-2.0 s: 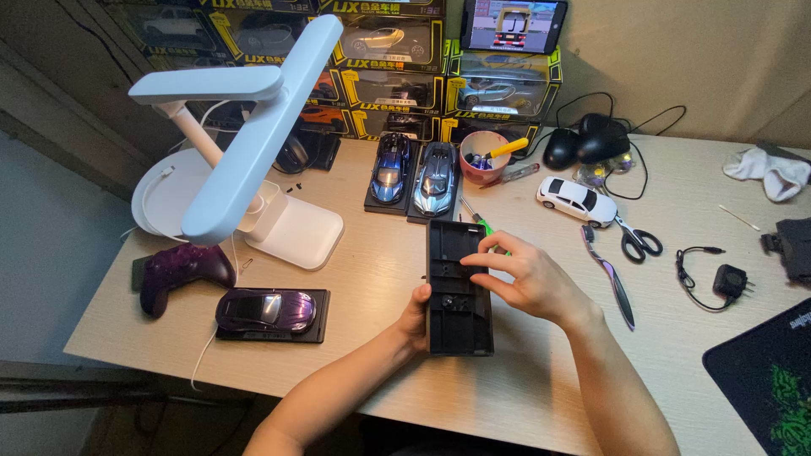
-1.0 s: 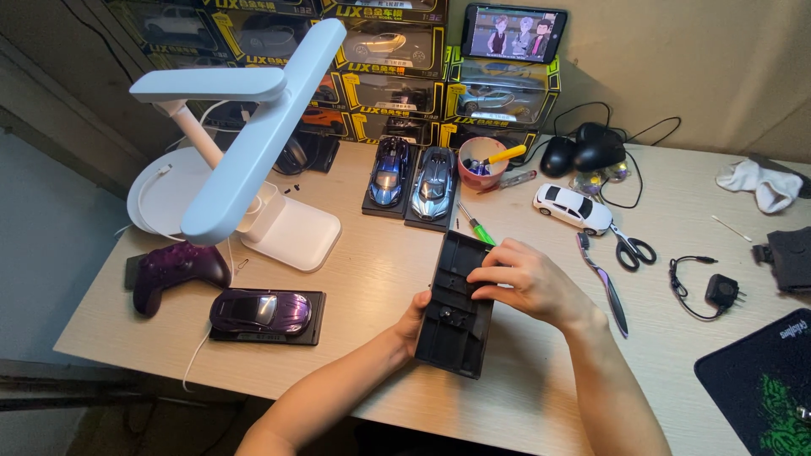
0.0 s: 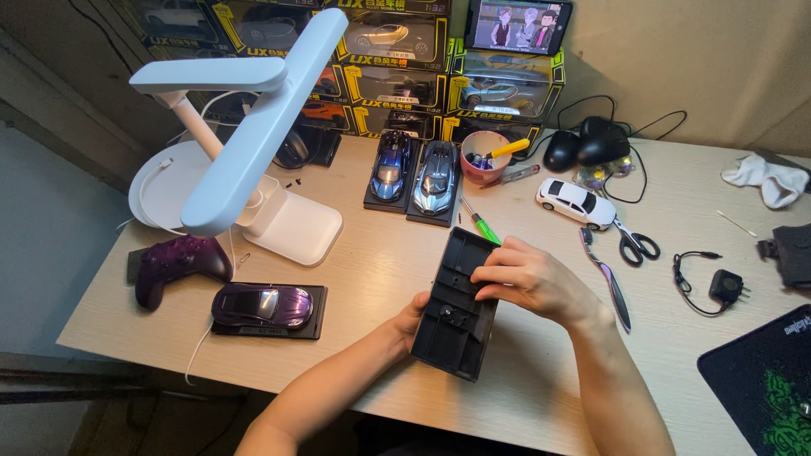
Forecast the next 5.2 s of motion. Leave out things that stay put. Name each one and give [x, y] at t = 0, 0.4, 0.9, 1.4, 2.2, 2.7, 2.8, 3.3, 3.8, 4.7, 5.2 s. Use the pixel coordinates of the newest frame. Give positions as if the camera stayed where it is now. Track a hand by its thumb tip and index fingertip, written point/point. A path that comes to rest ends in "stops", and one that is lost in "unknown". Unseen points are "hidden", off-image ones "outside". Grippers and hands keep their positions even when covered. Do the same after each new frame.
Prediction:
black model car on black display base: [457, 303] [459, 300] [457, 286] [455, 282] [458, 287] [457, 287] [458, 287] [455, 284] [457, 284] [466, 294] [464, 295]
left hand: [431, 284]/[471, 284] [396, 280]/[435, 281] [425, 284]/[467, 287] [423, 280]/[468, 283] [430, 289]/[467, 287] [429, 286]/[471, 284] [429, 287]/[470, 285] [427, 282]/[473, 284] [431, 283]/[472, 283] [448, 294]/[464, 287] [444, 296]/[466, 291]
right hand: [473, 292]/[465, 280] [472, 288]/[470, 276] [445, 301]/[446, 283] [446, 294]/[447, 293] [447, 292]/[440, 290] [444, 312]/[448, 307] [444, 310]/[442, 297] [450, 315]/[446, 296] [456, 314]/[460, 301] [455, 303]/[473, 314] [459, 308]/[460, 306]

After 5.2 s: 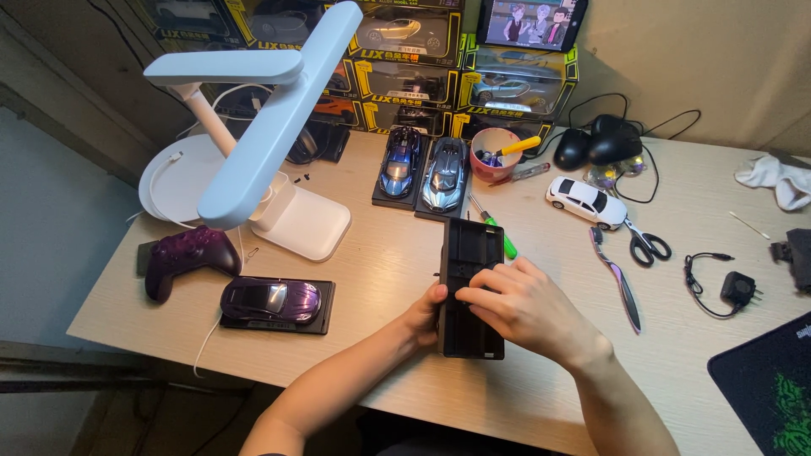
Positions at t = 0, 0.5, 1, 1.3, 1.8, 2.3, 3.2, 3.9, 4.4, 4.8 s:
right hand: [468, 302]/[469, 300] [463, 295]/[484, 312] [463, 297]/[477, 304] [467, 306]/[457, 296] [456, 297]/[465, 299] [458, 300]/[480, 311] [470, 304]/[466, 300] [467, 306]/[475, 297] [463, 301]/[483, 307] [465, 308]/[460, 292]

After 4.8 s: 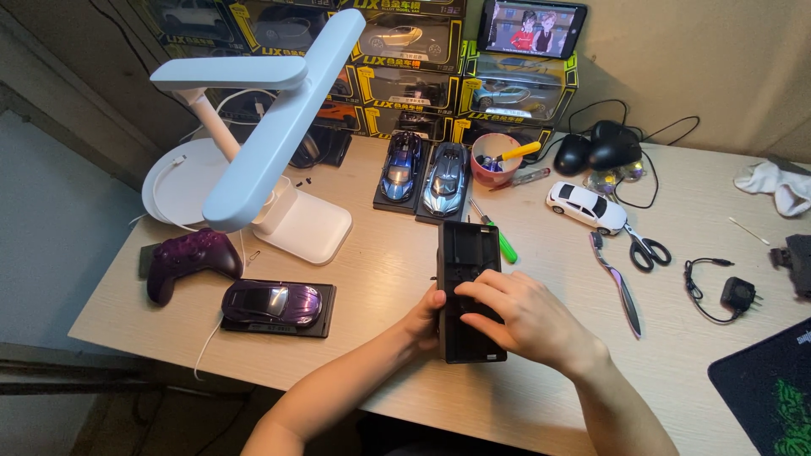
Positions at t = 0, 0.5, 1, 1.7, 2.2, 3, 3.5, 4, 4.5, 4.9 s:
black model car on black display base: [473, 293] [476, 296] [474, 293] [472, 288] [461, 254] [541, 283] [531, 309] [497, 349] [482, 332] [360, 157]
left hand: [453, 294]/[473, 284] [458, 299]/[477, 289] [451, 296]/[473, 286] [450, 287]/[470, 281] [397, 250]/[453, 240] [488, 341]/[491, 308] outside/[481, 390] [478, 391]/[509, 305] [441, 349]/[476, 309] [375, 168]/[336, 158]
right hand: [465, 312]/[460, 296] [461, 295]/[488, 318] [466, 310]/[467, 303] [462, 301]/[470, 297] [473, 320]/[471, 264] [545, 318]/[564, 267] [542, 337]/[550, 293] [505, 385]/[499, 318] [490, 371]/[505, 297] [530, 358]/[550, 306]

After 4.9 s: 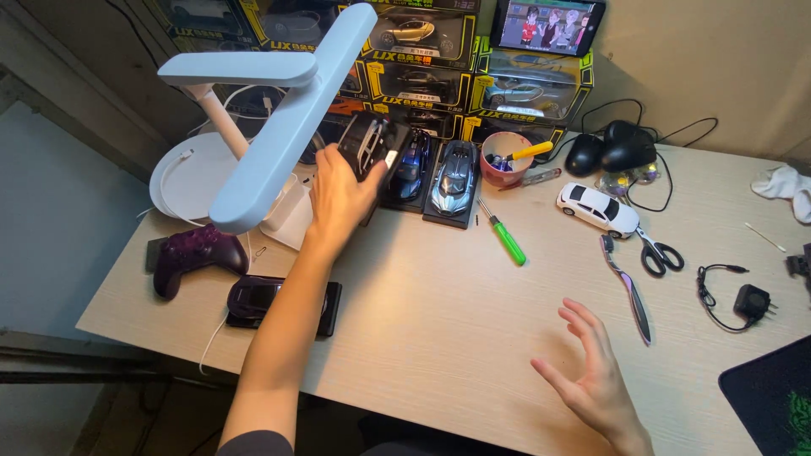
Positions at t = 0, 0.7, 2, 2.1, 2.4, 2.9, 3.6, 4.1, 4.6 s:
purple model car on black display base: [281, 304] [281, 304] [281, 304] [281, 304] [286, 305] [343, 292] [471, 278] stops
left hand: [383, 166]/[343, 154] [386, 149]/[354, 145] [332, 308]/[331, 258] [321, 323]/[321, 265] [291, 339]/[293, 275] [361, 314]/[356, 262] [437, 251]/[485, 264] [437, 244]/[485, 266] [445, 245]/[485, 272]
right hand: [538, 363]/[559, 310] [544, 368]/[557, 333] [534, 373]/[540, 350] [533, 373]/[539, 351] [536, 370]/[539, 352] [537, 370]/[538, 353] [468, 293]/[469, 280] [467, 287]/[473, 286] [467, 290]/[472, 292]

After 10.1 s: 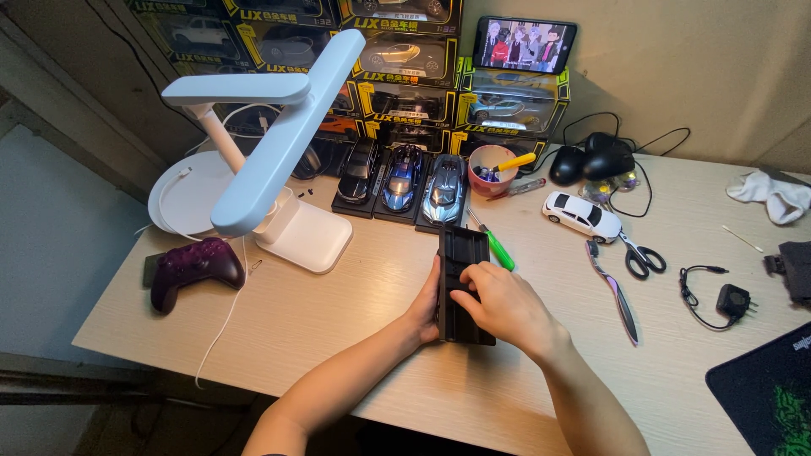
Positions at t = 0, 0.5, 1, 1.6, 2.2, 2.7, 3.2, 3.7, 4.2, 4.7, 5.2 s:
right hand: [458, 292]/[464, 287] [465, 291]/[460, 295] [463, 295]/[459, 295] [468, 293]/[465, 293] [466, 297]/[460, 287] [459, 290]/[462, 298] [455, 294]/[459, 300] [570, 250]/[567, 247] [573, 247]/[571, 249] [492, 259]/[489, 252] [477, 271]/[477, 272]

